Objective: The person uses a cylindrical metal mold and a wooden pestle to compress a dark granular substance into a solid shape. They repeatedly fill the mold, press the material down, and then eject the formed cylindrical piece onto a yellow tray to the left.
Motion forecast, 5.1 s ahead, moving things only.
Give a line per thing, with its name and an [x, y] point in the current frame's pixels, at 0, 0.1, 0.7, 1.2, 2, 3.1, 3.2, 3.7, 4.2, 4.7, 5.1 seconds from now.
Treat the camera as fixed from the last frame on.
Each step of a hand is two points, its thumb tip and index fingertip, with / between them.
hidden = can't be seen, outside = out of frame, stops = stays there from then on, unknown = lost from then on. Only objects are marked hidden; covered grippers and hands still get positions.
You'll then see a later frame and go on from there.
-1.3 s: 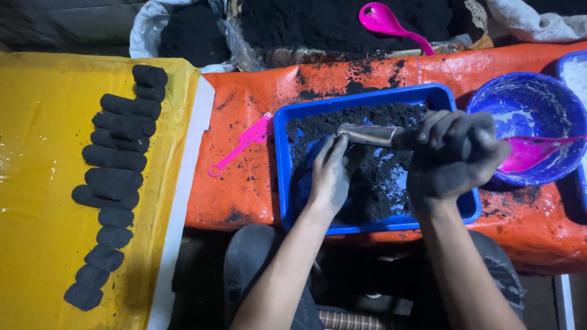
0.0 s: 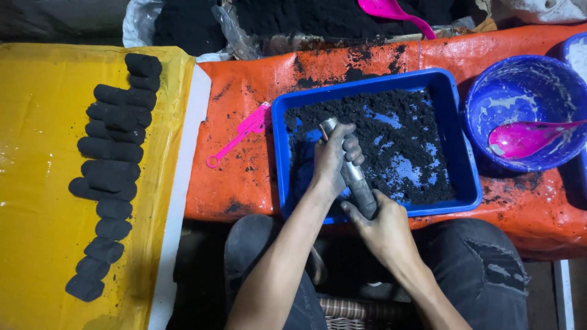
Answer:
cylindrical metal mold with plunger: [349, 168] [348, 169] [352, 166] [355, 163] [353, 157] [375, 143] [376, 142] [380, 139] [379, 137] [371, 140] [369, 141]
black cylindrical charcoal briquette: hidden hidden hidden [335, 114] [334, 105] [309, 114] [308, 114] [300, 116] [154, 137] [56, 225] [72, 214]
left hand: [354, 126]/[343, 135] [355, 125]/[346, 136] [365, 131]/[357, 140] [371, 134]/[362, 143] [328, 105]/[322, 89] [301, 103]/[306, 96] [299, 102]/[305, 97] [310, 126]/[296, 98] [179, 155]/[150, 116] [79, 227]/[48, 211] [89, 215]/[61, 203]
right hand: [344, 206]/[357, 205] [347, 211]/[357, 205] [353, 210]/[355, 214] [353, 204]/[358, 206] [349, 201]/[355, 173] [366, 187]/[372, 171] [365, 187]/[372, 172] [367, 177]/[374, 176] [364, 178]/[371, 173] [360, 180]/[366, 169] [359, 179]/[365, 170]

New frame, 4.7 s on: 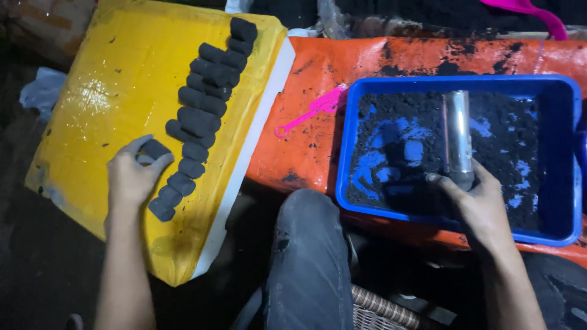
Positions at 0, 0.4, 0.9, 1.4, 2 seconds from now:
black cylindrical charcoal briquette: [156, 151] [168, 145] [173, 143] [174, 148] [177, 149]
left hand: [171, 157]/[152, 139] [180, 149]/[162, 134] [169, 141]/[158, 130] [158, 135]/[156, 127] [150, 132]/[138, 118]

